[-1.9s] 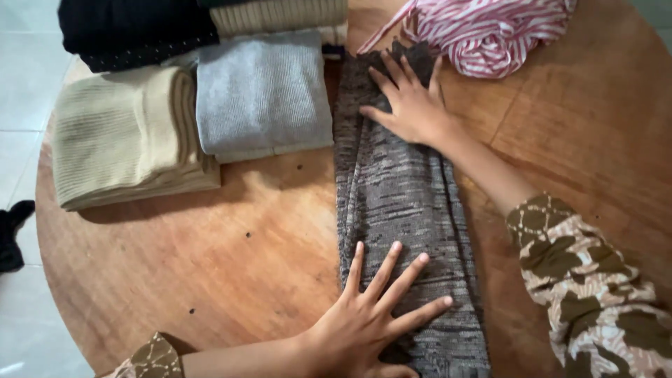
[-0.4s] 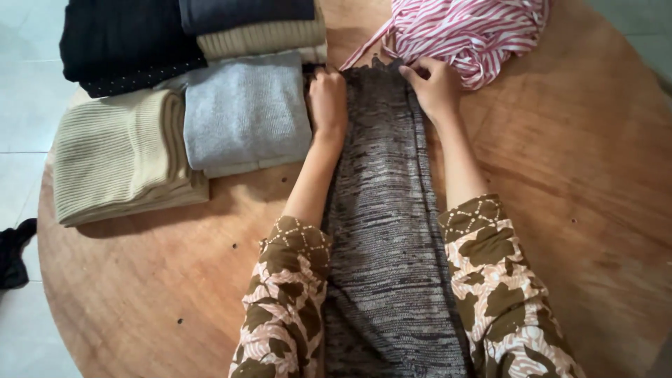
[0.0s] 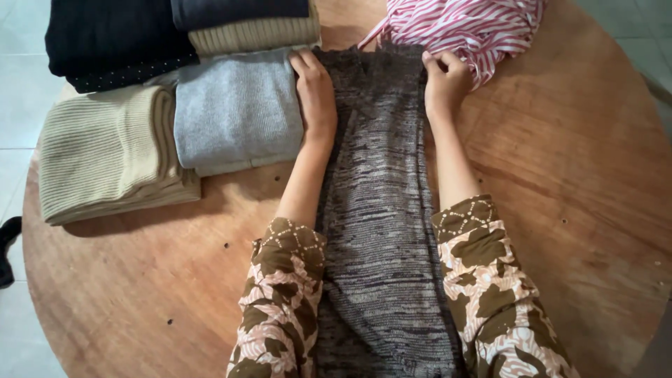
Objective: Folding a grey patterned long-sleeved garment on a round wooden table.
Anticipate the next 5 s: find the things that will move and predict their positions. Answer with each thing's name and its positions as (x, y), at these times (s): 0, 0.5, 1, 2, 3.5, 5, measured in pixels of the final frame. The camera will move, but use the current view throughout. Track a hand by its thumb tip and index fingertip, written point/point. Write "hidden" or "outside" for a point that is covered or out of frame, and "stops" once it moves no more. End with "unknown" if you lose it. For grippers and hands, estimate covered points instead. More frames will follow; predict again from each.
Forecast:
grey patterned knit garment: (380, 210) (383, 212) (386, 212) (391, 215) (389, 222) (390, 223)
left hand: (305, 65)/(297, 52) (329, 68)/(328, 45) (385, 93)/(369, 86) (371, 90)/(379, 69) (347, 310)/(373, 293) (338, 242)/(328, 252)
right hand: (425, 53)/(429, 62) (409, 57)/(419, 65) (408, 57)/(420, 64) (412, 63)/(421, 66) (406, 63)/(414, 72) (408, 68)/(415, 75)

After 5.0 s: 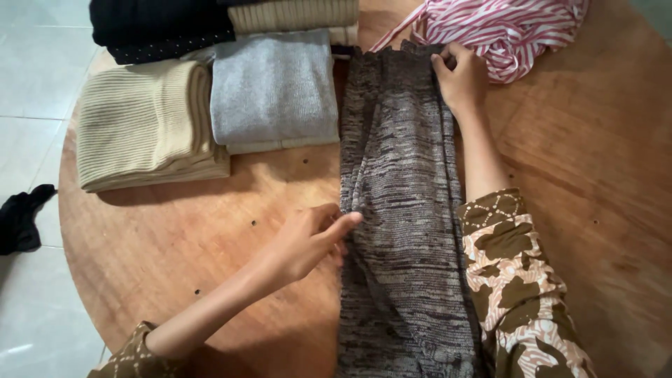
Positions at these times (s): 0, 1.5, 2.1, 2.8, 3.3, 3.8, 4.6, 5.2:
grey patterned knit garment: (405, 210) (400, 202) (395, 205) (398, 205) (412, 153) (400, 145) (398, 151) (397, 150)
left hand: (354, 224)/(343, 234) (401, 294)/(426, 245) (341, 343)/(409, 311) (366, 318)/(423, 304) (380, 161)/(398, 166) (360, 204)/(342, 184) (332, 248)/(330, 237) (352, 248)/(358, 220)
right hand: (434, 54)/(441, 62) (345, 102)/(343, 61) (385, 82)/(375, 60) (396, 83)/(389, 69) (435, 76)/(422, 76) (445, 121)/(473, 94) (359, 204)/(354, 155) (381, 170)/(370, 139)

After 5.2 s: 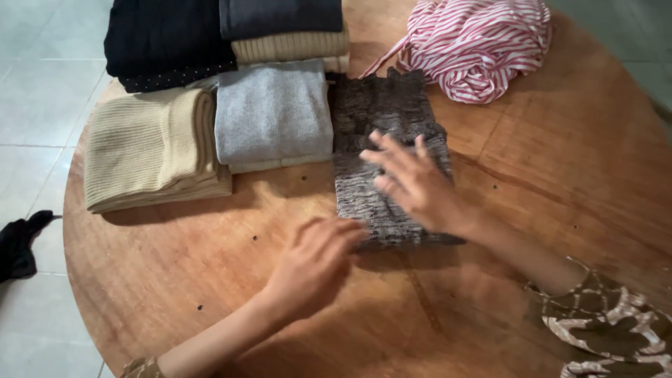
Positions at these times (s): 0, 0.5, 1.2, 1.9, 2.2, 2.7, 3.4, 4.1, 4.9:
grey patterned knit garment: (391, 163) (393, 158) (396, 163) (395, 164) (395, 161) (395, 168) (404, 183) (410, 186) (401, 179)
left hand: (353, 256)/(358, 229) (429, 239)/(442, 197) (399, 252)/(434, 212) (356, 155)/(341, 159) (351, 158)/(344, 149) (336, 201)/(359, 178) (355, 207)/(366, 187) (370, 205)/(365, 186) (351, 217)/(340, 203)
right hand: (377, 182)/(364, 154) (449, 200)/(458, 212) (473, 257)/(485, 250) (427, 146)/(436, 149) (428, 145)/(433, 139) (461, 184)/(436, 168) (440, 175)/(437, 164) (455, 187)/(445, 185) (358, 191)/(350, 143)

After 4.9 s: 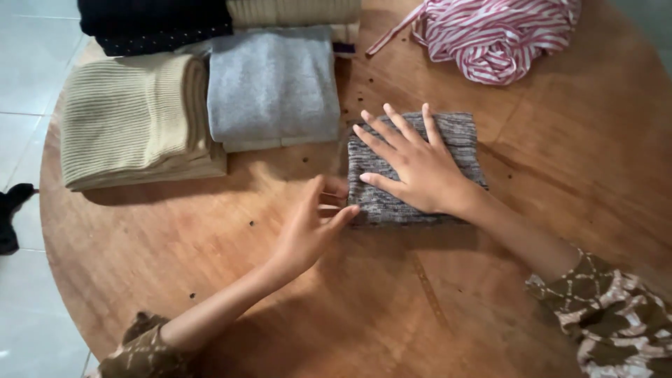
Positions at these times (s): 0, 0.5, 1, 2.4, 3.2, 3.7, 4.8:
left hand: (358, 208)/(346, 192) (346, 221)/(343, 217) (349, 200)/(338, 193) (461, 196)/(455, 130) (464, 199)/(453, 129) (465, 200)/(458, 129) (466, 201)/(460, 130)
right hand: (367, 181)/(359, 128) (369, 177)/(364, 123) (369, 180)/(367, 124) (455, 113)/(476, 144) (452, 114)/(466, 104) (465, 112)/(474, 98) (477, 176)/(470, 182)

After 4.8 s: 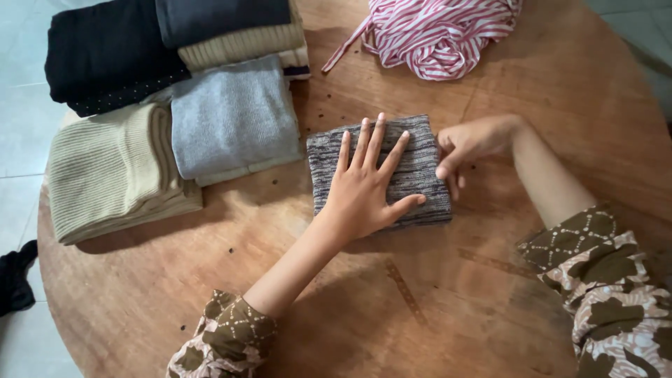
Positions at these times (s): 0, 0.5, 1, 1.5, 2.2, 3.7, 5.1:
grey patterned knit garment: (380, 174) (378, 178) (376, 184) (374, 187) (377, 174) (389, 175) (227, 92)
left hand: (423, 198)/(404, 131) (422, 201)/(401, 133) (408, 171)/(392, 131) (331, 122)/(345, 108) (307, 114)/(311, 120) (364, 152)/(351, 134) (183, 108)/(155, 79)
right hand: (436, 172)/(433, 178) (455, 209)/(450, 205) (361, 124)/(369, 87) (353, 161)/(366, 107) (349, 171)/(363, 108) (421, 160)/(393, 135) (256, 64)/(251, 71)

